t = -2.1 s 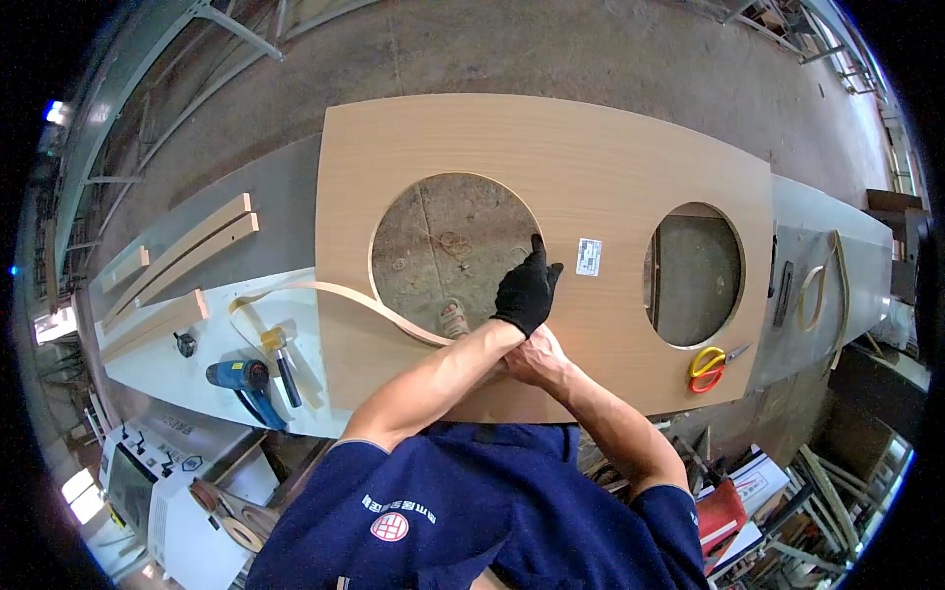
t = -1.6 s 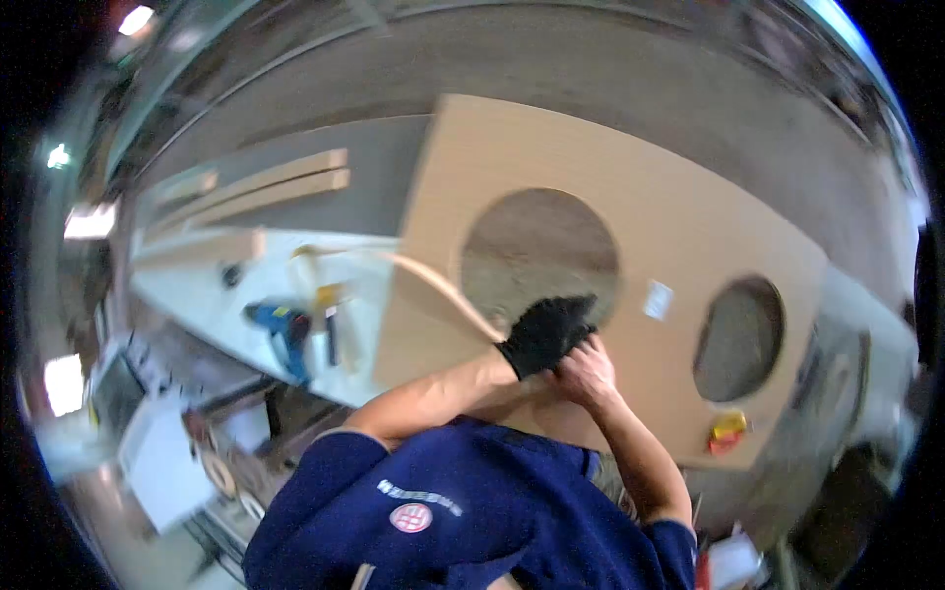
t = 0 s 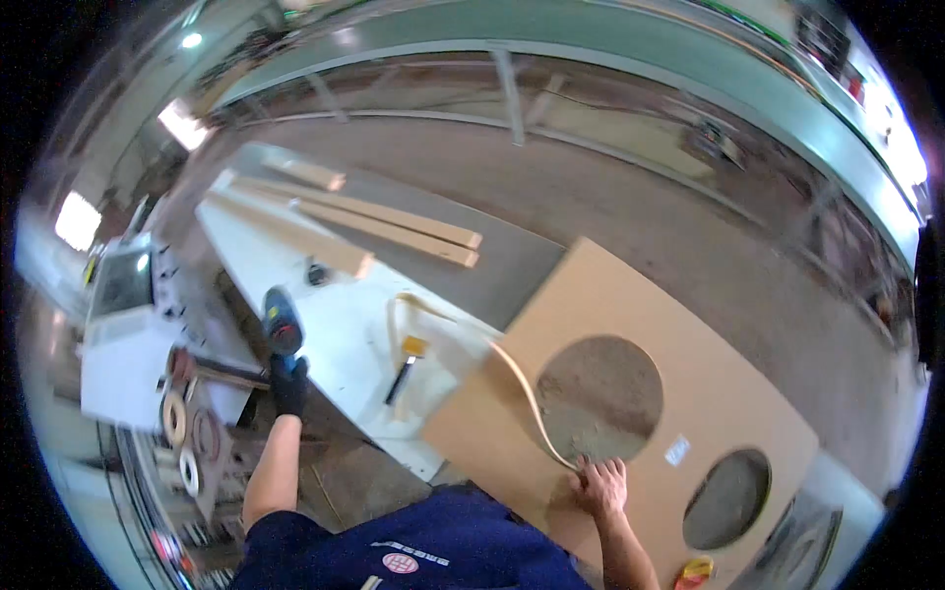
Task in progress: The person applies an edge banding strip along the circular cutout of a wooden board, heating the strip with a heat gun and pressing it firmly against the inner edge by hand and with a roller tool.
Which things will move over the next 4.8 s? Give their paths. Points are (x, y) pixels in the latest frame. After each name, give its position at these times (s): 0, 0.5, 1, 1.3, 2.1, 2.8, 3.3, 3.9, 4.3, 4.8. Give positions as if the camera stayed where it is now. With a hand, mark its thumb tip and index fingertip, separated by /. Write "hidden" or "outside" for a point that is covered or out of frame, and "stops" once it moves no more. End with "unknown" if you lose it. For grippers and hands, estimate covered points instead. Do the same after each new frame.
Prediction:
blue heat gun: (283, 330) (486, 384) (561, 400) (574, 403) (574, 407) (576, 393) (583, 384) (586, 385) (587, 388) (577, 402)
long beige edge banding strip: (505, 357) (474, 347) (484, 354) (486, 357) (487, 357) (489, 358) stops
left hand: (304, 359)/(288, 352) (467, 429)/(466, 417) (548, 425)/(543, 428) (560, 425)/(553, 429) (561, 429)/(554, 436) (563, 416)/(559, 419) (568, 406)/(563, 408) (570, 404)/(563, 407) (569, 406)/(563, 410) (557, 418)/(554, 421)

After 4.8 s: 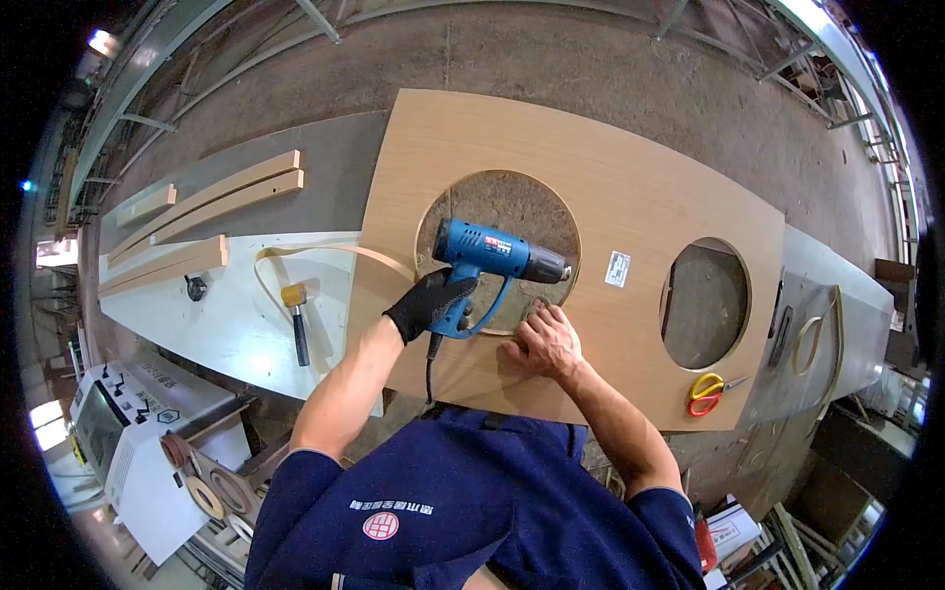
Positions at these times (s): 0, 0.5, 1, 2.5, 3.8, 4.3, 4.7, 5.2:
left hand: (472, 282)/(473, 285) (464, 293)/(464, 298) (463, 295)/(464, 300) (463, 296)/(466, 299) (477, 283)/(477, 284) (475, 270)/(474, 275) (475, 279)/(473, 284) (466, 303)/(466, 303)

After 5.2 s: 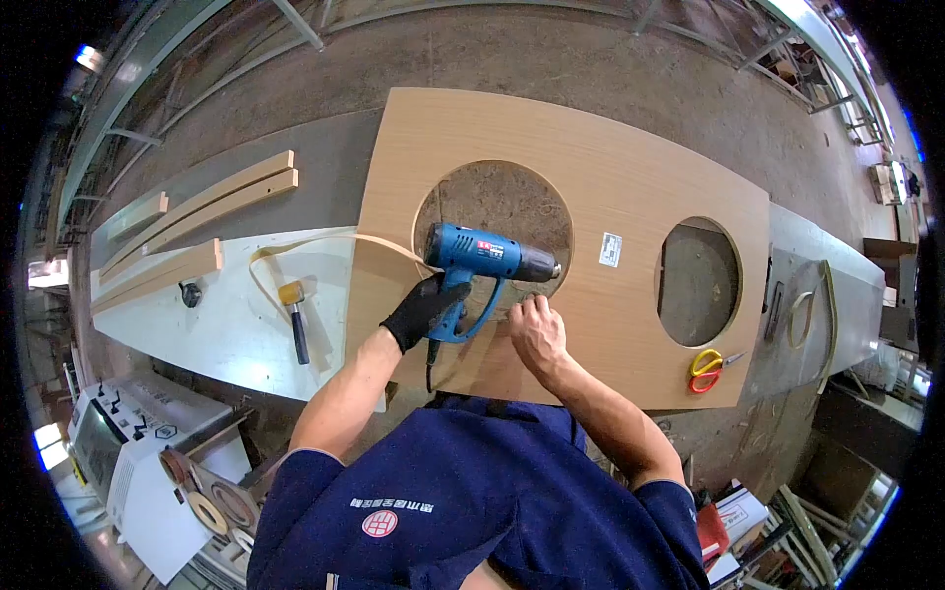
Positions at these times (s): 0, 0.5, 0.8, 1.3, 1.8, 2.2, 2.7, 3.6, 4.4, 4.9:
blue heat gun: (478, 255) (454, 246) (263, 334) (240, 341) stops
yellow roller with black handle: (295, 319) (295, 319) (295, 319) (295, 319) (299, 315) (301, 298) (547, 232) (551, 258) (548, 261) (529, 237)
long beige edge banding strip: (376, 240) (370, 239) (377, 239) (378, 242) (380, 245) (383, 243) (389, 244) stops
left hand: (466, 288)/(465, 289) (436, 288)/(444, 284) (268, 376)/(275, 356) (253, 357)/(247, 359) (318, 334)/(293, 320) (309, 322)/(304, 304) (538, 249)/(545, 234) (531, 272)/(542, 255) (528, 275)/(536, 263) (518, 265)/(523, 247)
right hand: (516, 322)/(522, 317) (522, 323)/(524, 314) (522, 319)/(523, 301) (522, 330)/(524, 319) (520, 326)/(521, 319) (522, 326)/(524, 319) (521, 325)/(524, 320) (521, 324)/(524, 318) (519, 316)/(533, 309) (525, 308)/(543, 296)

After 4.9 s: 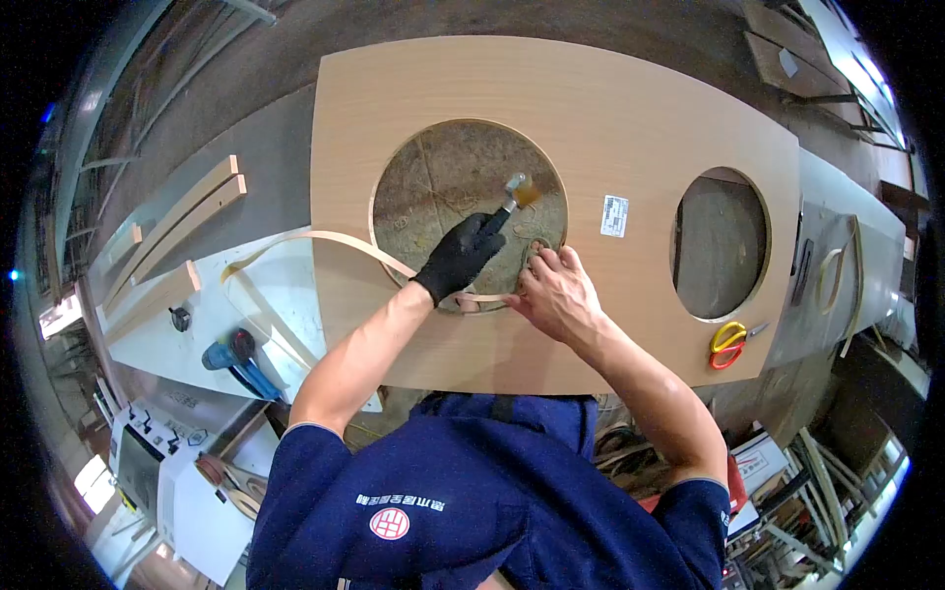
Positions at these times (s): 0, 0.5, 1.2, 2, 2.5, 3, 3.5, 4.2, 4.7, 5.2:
yellow roller with black handle: (508, 208) (624, 303) (630, 300) (630, 301) (629, 302) (629, 301) (628, 299) (624, 303) (623, 300) (502, 217)
left hand: (498, 243)/(503, 219) (545, 262)/(532, 228) (574, 245)/(564, 215) (560, 229)/(568, 224) (562, 230)/(567, 225) (567, 254)/(563, 227) (579, 251)/(565, 212) (578, 262)/(565, 227) (578, 265)/(557, 214) (507, 235)/(505, 210)
right hand: (509, 298)/(531, 279) (618, 304)/(598, 302) (626, 302)/(612, 300) (626, 302)/(613, 300) (627, 301)/(613, 300) (626, 301)/(611, 299) (625, 300)/(611, 299) (623, 301)/(608, 299) (623, 301)/(610, 299) (642, 232)/(672, 211)

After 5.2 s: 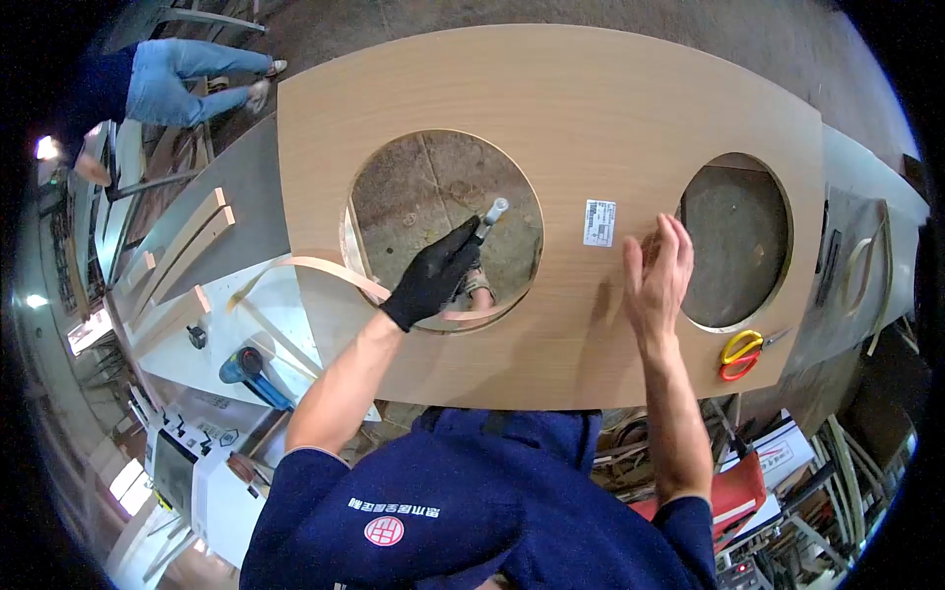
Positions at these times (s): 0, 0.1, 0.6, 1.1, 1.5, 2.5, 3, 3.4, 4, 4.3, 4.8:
yellow roller with black handle: (486, 224) (497, 213) (512, 229) (512, 264) (512, 267) (499, 284) (515, 235) (516, 242) (513, 213) (521, 218) (516, 182)
left hand: (476, 254)/(476, 224) (489, 242)/(490, 213) (500, 258)/(505, 228) (493, 282)/(506, 256) (493, 289)/(504, 260) (479, 294)/(501, 276) (501, 262)/(516, 237) (500, 270)/(516, 246) (504, 245)/(513, 216) (507, 248)/(511, 221) (507, 235)/(511, 208)
right hand: (630, 242)/(666, 215) (625, 228)/(664, 199) (627, 218)/(672, 190) (627, 217)/(672, 189) (627, 216)/(672, 189) (628, 216)/(672, 189) (628, 216)/(672, 189) (628, 216)/(670, 189) (628, 214)/(670, 190) (627, 216)/(668, 191) (646, 214)/(679, 189)

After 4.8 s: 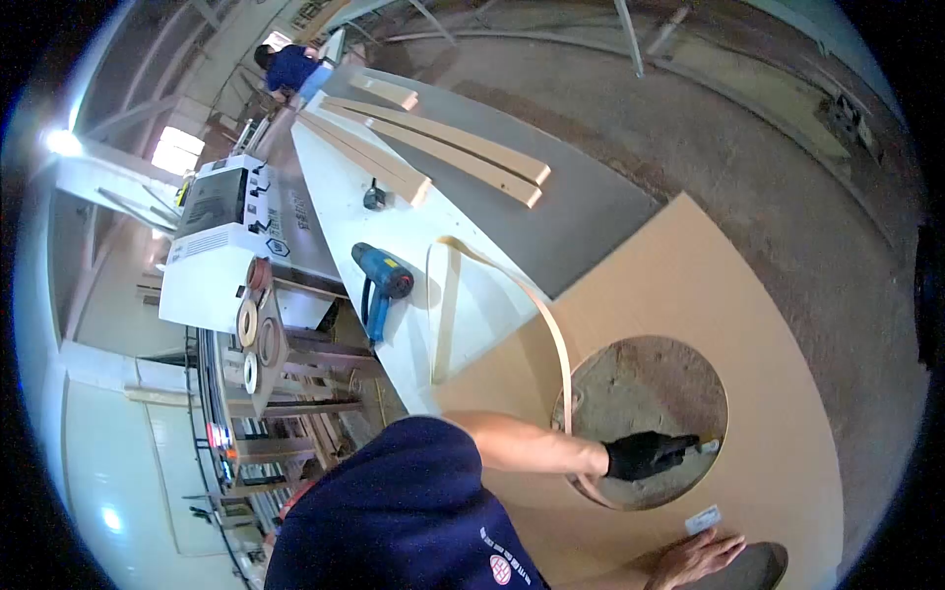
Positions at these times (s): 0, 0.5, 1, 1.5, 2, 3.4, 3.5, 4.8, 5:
yellow roller with black handle: (700, 445) (690, 456) (690, 456) (667, 475) (668, 464) (623, 486) (632, 484) (676, 457) (693, 412)
left hand: (660, 466)/(678, 452) (658, 476)/(677, 460) (657, 474)/(678, 460) (643, 481)/(667, 470) (644, 476)/(663, 457) (612, 481)/(637, 479) (612, 477)/(630, 479) (663, 469)/(679, 450) (681, 434)/(689, 413)

